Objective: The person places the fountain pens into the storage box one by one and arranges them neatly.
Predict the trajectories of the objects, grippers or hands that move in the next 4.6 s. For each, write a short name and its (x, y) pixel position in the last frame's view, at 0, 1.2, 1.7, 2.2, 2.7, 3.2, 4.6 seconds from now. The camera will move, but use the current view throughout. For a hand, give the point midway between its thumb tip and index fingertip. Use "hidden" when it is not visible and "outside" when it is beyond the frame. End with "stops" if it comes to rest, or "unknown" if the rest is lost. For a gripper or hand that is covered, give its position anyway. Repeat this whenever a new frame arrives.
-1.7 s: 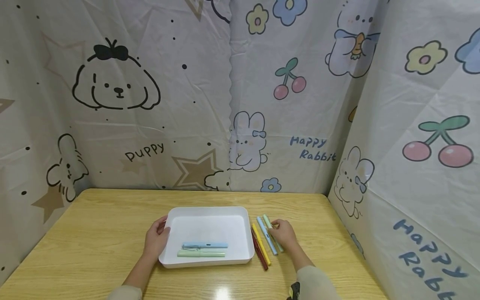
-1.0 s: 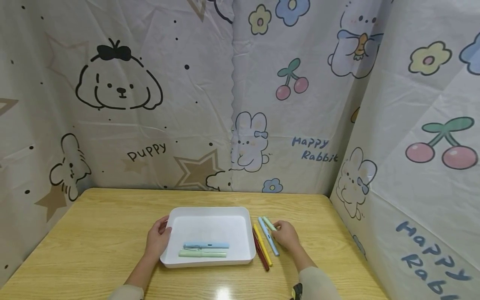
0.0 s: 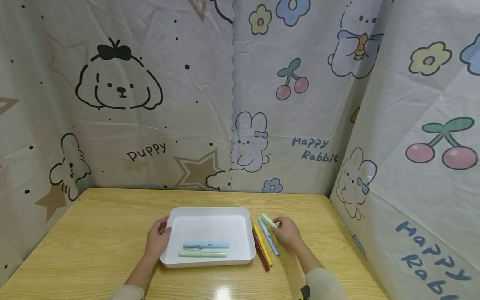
light green fountain pen: (275, 227) (270, 223) (266, 223) (261, 223) (257, 223) (251, 223) (234, 227)
right hand: (271, 222) (266, 221) (262, 220) (258, 220) (254, 220) (248, 221) (231, 225)

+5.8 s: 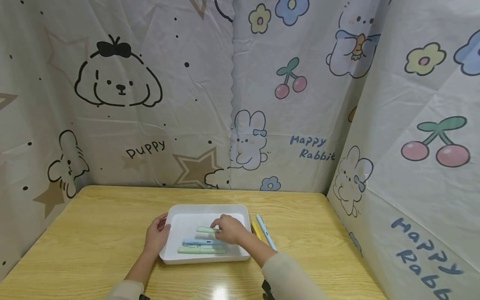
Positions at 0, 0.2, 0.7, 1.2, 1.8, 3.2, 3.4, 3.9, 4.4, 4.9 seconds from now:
light green fountain pen: (217, 231) (215, 231) (214, 232) (212, 231) (211, 232) (208, 236) stops
right hand: (214, 228) (212, 229) (211, 229) (209, 229) (208, 230) (206, 233) (205, 233) (207, 232) (212, 226) (219, 220)

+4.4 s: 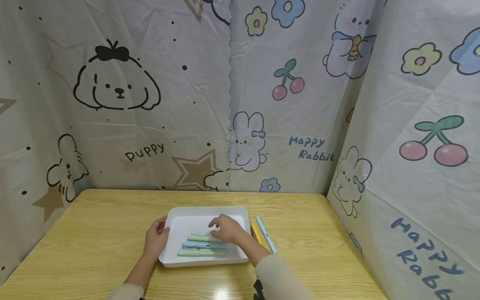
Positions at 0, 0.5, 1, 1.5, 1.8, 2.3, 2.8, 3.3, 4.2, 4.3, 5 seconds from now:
right hand: (211, 228) (219, 222) (229, 216) (240, 212) (247, 212) (258, 215) (263, 220) (261, 224) (264, 228) (264, 228) (266, 224)

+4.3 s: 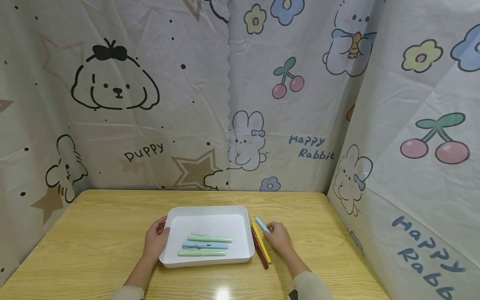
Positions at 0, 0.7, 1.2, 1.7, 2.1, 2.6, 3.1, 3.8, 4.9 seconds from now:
light blue fountain pen: (268, 231) (271, 227) (271, 222) (266, 221) (260, 220) (250, 219) (241, 220) (234, 222) (226, 226)
right hand: (264, 228) (267, 223) (266, 219) (260, 218) (256, 218) (245, 218) (237, 220) (230, 221) (223, 224)

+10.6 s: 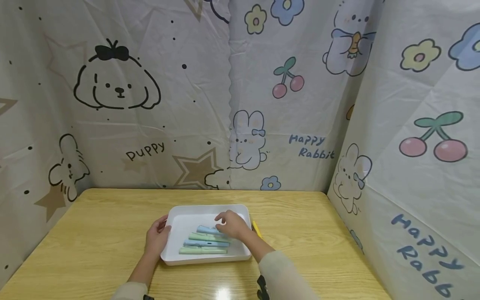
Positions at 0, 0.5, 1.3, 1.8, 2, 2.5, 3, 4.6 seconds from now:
yellow fountain pen: (257, 229) (257, 229) (257, 229) (257, 229) (257, 229) (257, 229) (265, 239) (268, 233)
right hand: (216, 222) (225, 215) (241, 210) (250, 213) (253, 215) (257, 220) (257, 226) (261, 232)

